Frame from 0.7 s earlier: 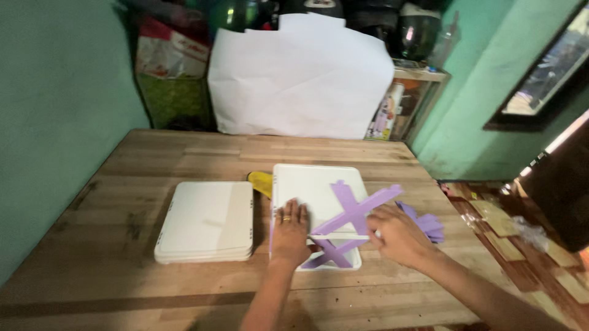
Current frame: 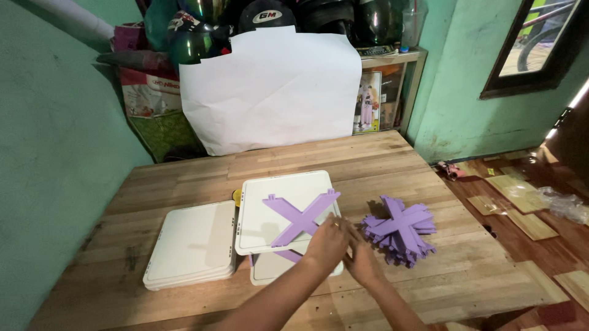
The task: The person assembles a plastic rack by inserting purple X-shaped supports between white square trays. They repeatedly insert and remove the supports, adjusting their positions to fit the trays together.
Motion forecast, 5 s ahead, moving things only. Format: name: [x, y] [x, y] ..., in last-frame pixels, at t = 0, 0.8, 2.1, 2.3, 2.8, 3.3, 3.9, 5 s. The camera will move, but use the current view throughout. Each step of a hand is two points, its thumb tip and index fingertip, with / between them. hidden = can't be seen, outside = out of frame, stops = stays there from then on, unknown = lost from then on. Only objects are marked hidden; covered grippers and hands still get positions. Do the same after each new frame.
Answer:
purple X-shaped support: [303, 221] [297, 219] [401, 189] [406, 207] [402, 221] [400, 226] stops
white square tray: [283, 210] [283, 210] [283, 210] [283, 210] [283, 210] [283, 210] [289, 213] [299, 198]
white rack base with purple supports: [283, 266] [283, 266] [283, 266] [283, 266] [283, 266] [283, 266] [292, 267] [302, 252]
left hand: [336, 247]/[340, 227] [325, 243]/[326, 230] [344, 237]/[342, 217] [325, 240]/[312, 219] [321, 242]/[311, 223] [321, 244]/[309, 224] [308, 254]/[304, 236] [262, 214]/[296, 210]
right hand: [340, 251]/[342, 218] [337, 245]/[340, 222] [415, 226]/[412, 226] [418, 240]/[416, 242] [414, 245]/[420, 248] [412, 246]/[422, 244] [316, 251]/[311, 249] [362, 200]/[324, 212]

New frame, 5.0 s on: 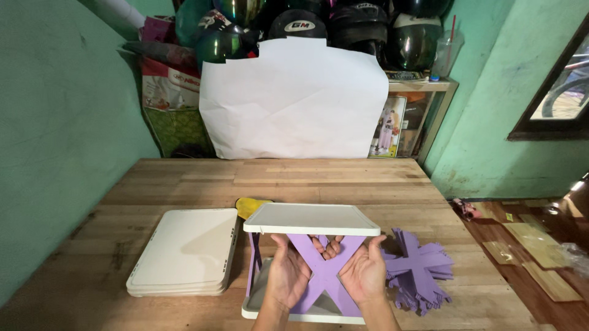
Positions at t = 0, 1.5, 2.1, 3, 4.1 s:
white square tray: [311, 218] [307, 221] [308, 223] [302, 217] [291, 208]
white rack base with purple supports: [311, 283] [305, 288] [306, 291] [303, 286] [294, 280]
left hand: [271, 233]/[310, 234] [267, 233]/[309, 239] [266, 234]/[309, 247] [268, 231]/[310, 236] [254, 257]/[241, 249]
right hand: [384, 232]/[340, 239] [385, 231]/[342, 244] [385, 230]/[345, 250] [332, 248]/[345, 244] [332, 254]/[343, 250]

